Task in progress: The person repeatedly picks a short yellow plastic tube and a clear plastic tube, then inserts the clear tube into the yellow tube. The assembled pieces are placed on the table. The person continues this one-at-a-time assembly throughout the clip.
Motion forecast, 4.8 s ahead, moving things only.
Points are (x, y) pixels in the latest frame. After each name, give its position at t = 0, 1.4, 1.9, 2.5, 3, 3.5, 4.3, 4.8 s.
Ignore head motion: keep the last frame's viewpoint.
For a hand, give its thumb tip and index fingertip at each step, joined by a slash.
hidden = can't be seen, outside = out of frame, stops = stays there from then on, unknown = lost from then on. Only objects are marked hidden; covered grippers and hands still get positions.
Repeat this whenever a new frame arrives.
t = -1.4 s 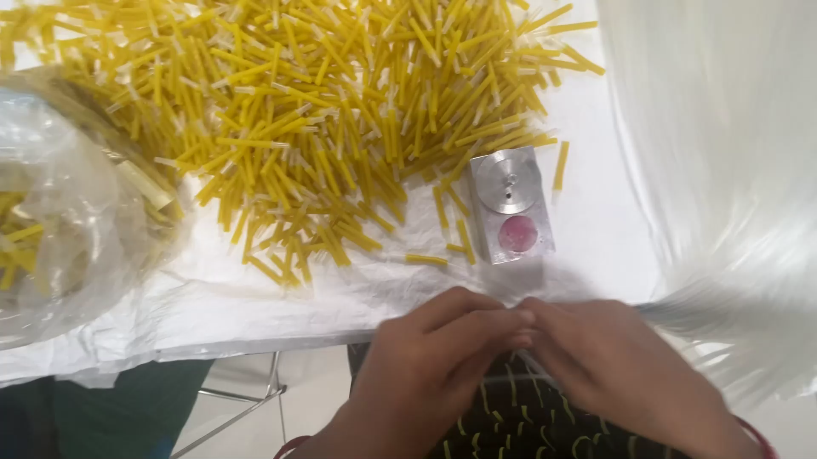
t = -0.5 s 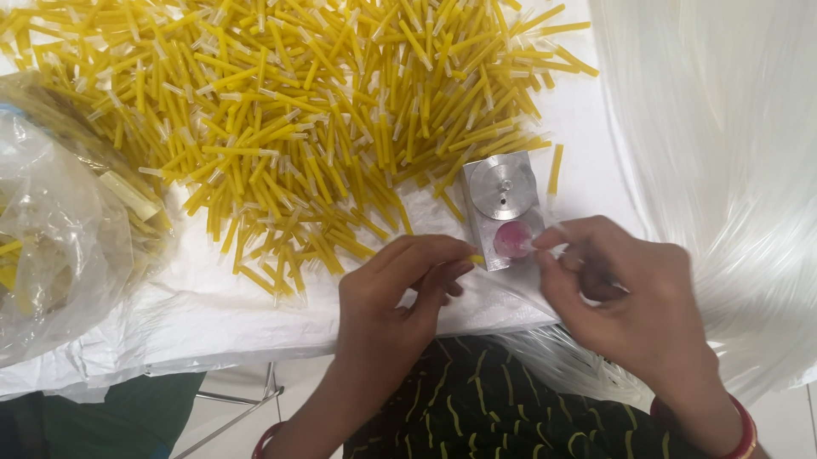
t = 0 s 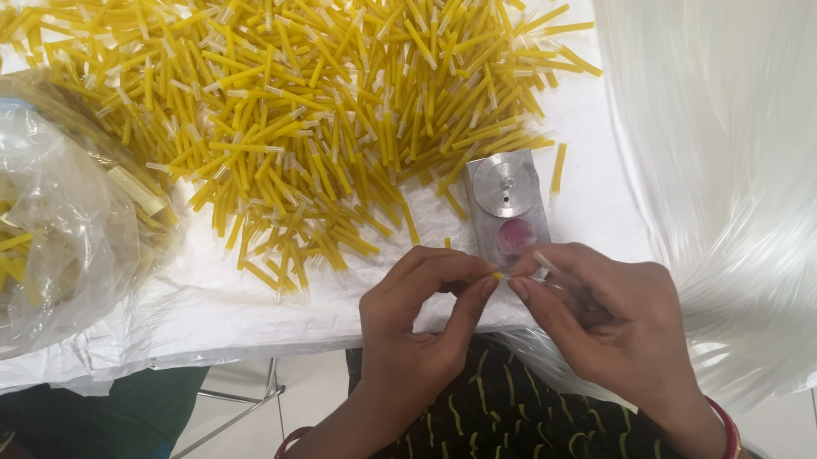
short yellow tube: (454, 204) hidden (493, 267) (498, 274) (505, 294) (466, 338) hidden hidden
long clear tube: (546, 263) (550, 245) (516, 267) (513, 272) (514, 291) (513, 336) hidden hidden
left hand: (488, 283)/(486, 268) (438, 213)/(446, 201) (486, 274)/(486, 254) (473, 283)/(484, 263) (486, 302)/(502, 284) (451, 351)/(456, 337) outside outside
right hand: (524, 284)/(528, 260) (575, 249)/(581, 235) (534, 279)/(540, 245) (520, 276)/(514, 262) (522, 297)/(506, 288) (684, 367)/(678, 346) (719, 376)/(732, 382) outside

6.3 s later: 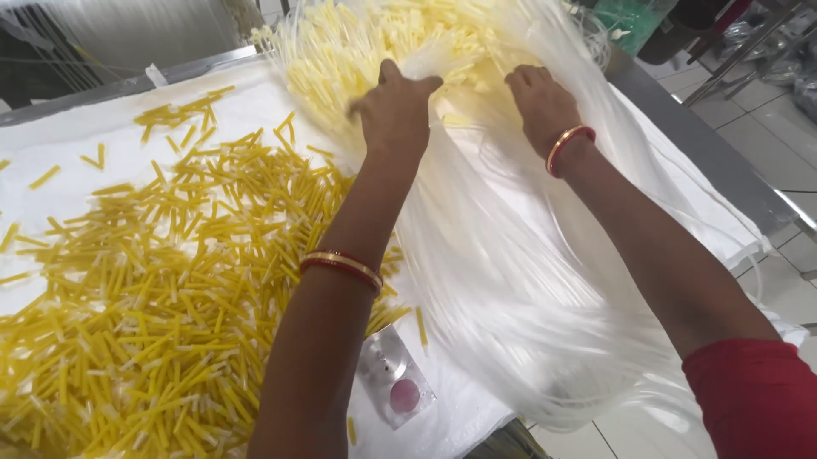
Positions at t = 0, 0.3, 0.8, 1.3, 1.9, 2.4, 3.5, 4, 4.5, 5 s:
bundle of long clear tubes: (606, 121) (560, 61) (567, 51) (636, 86) (484, 219) (392, 361) (491, 413) (575, 417) (604, 389) (587, 382)
left hand: (408, 115)/(428, 88) (461, 150)/(463, 121) (469, 165)/(467, 146) (533, 179)/(487, 116) (471, 192)/(502, 154) (252, 278)/(364, 202) outside outside outside outside/(550, 455)
right hand: (527, 104)/(511, 79) (549, 53)/(553, 27) (539, 68)/(551, 33) (581, 88)/(616, 77) (478, 67)/(474, 97) (682, 279)/(677, 249) outside unknown

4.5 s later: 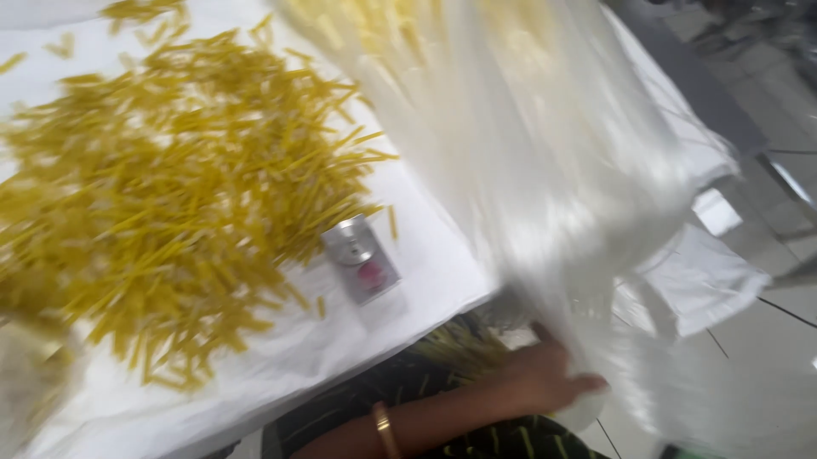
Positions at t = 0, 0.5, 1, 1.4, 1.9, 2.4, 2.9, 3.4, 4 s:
bundle of long clear tubes: (568, 325) (544, 298) (490, 285) (530, 236) (502, 248) (390, 241) (360, 312) (350, 333) (413, 333)
left hand: (599, 381)/(544, 382) (537, 421)/(492, 325) (507, 241)/(528, 262) (531, 157)/(580, 205) (507, 209)/(523, 245) (392, 216)/(415, 240) (386, 320)/(415, 328) (426, 341)/(408, 346) (468, 357)/(460, 343)
right hand: (789, 309)/(788, 299) (573, 348)/(594, 304) (560, 433)/(512, 328) outside/(654, 440) outside (616, 428)/(590, 404) (539, 397)/(533, 367) (584, 362)/(586, 268) (442, 392)/(420, 363)

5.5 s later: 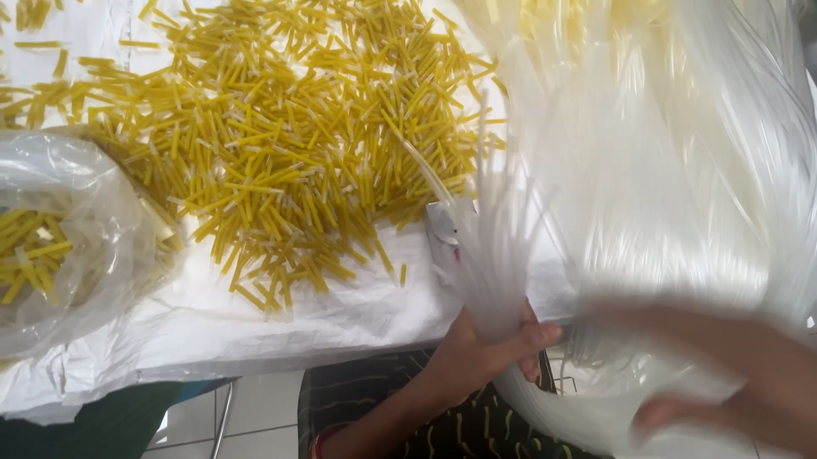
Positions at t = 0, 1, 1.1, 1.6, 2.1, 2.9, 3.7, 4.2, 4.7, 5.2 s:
bundle of long clear tubes: (495, 287) (526, 320) (531, 324) (530, 338) (525, 353) (518, 374) (456, 376) (452, 342) (562, 267) (554, 274)
left hand: (548, 329)/(529, 341) (580, 359)/(571, 354) (581, 367)/(558, 362) (580, 378)/(555, 383) (592, 411)/(562, 389) (575, 407)/(537, 400) (534, 391)/(518, 370) (477, 317)/(471, 308) (437, 163)/(457, 142) (380, 271)/(397, 233)
right hand: (652, 424)/(604, 313) (552, 320)/(497, 222) (577, 213)/(554, 132) (614, 321)/(596, 261) outside/(483, 355) (544, 454)/(481, 331) (471, 417)/(444, 382) (475, 385)/(474, 363) (522, 291)/(511, 293) (521, 296)/(510, 297)

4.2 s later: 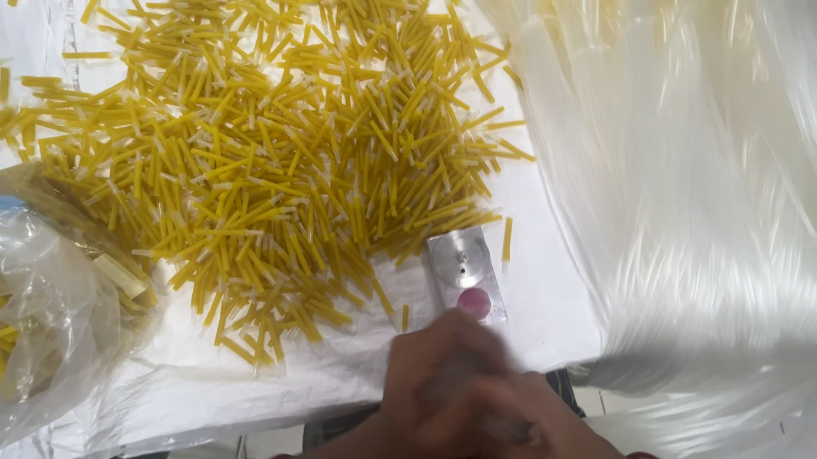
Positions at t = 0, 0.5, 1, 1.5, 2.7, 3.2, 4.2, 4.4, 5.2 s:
bundle of long clear tubes: (466, 389) (599, 291) (588, 298) (582, 335) (569, 318) (619, 382) (577, 391) (527, 357) (543, 337)
short yellow tube: hidden hidden hidden hidden (435, 354) (400, 336) (454, 354) (456, 359) (463, 377)
left hand: (495, 396)/(487, 372) (443, 164)/(466, 135) (380, 301)/(397, 259) (451, 394)/(432, 354) (409, 383)/(423, 351) (418, 368)/(429, 348) (451, 364)/(445, 347) (439, 369)/(447, 352) (436, 381)/(453, 370)
right hand: (495, 423)/(493, 391) (549, 320)/(536, 319) (547, 325)/(534, 324) (525, 368)/(516, 363) (517, 344)/(530, 318) (516, 373)/(507, 357) (514, 372)/(506, 354) (569, 356)/(508, 342) (484, 384)/(476, 383)

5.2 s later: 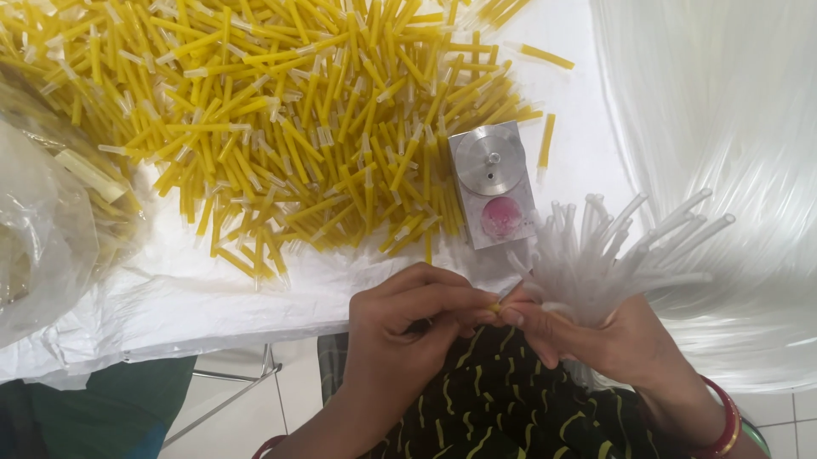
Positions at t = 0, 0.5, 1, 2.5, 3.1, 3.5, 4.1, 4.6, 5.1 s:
bundle of long clear tubes: (594, 268) (575, 272) (620, 274) (535, 267) (530, 255) (508, 350) (590, 216) (650, 299) (573, 279)
short yellow tube: (428, 249) (428, 249) (428, 249) (473, 295) (474, 299) (492, 305) (518, 313) (567, 407) (426, 345)
left hand: (464, 310)/(486, 299) (471, 328)/(491, 312) (468, 316)/(470, 303) (450, 295)/(465, 279) (451, 320)/(464, 297) (466, 349)/(459, 333) (402, 238)/(390, 226) (471, 285)/(471, 266) (450, 302)/(469, 282)
right hand: (517, 316)/(507, 314) (518, 321)/(504, 311) (543, 311)/(538, 301) (493, 305)/(501, 277) (487, 303)/(481, 303) (512, 362)/(486, 335) (551, 248)/(559, 229) (532, 298)/(530, 275) (507, 289)/(501, 265)

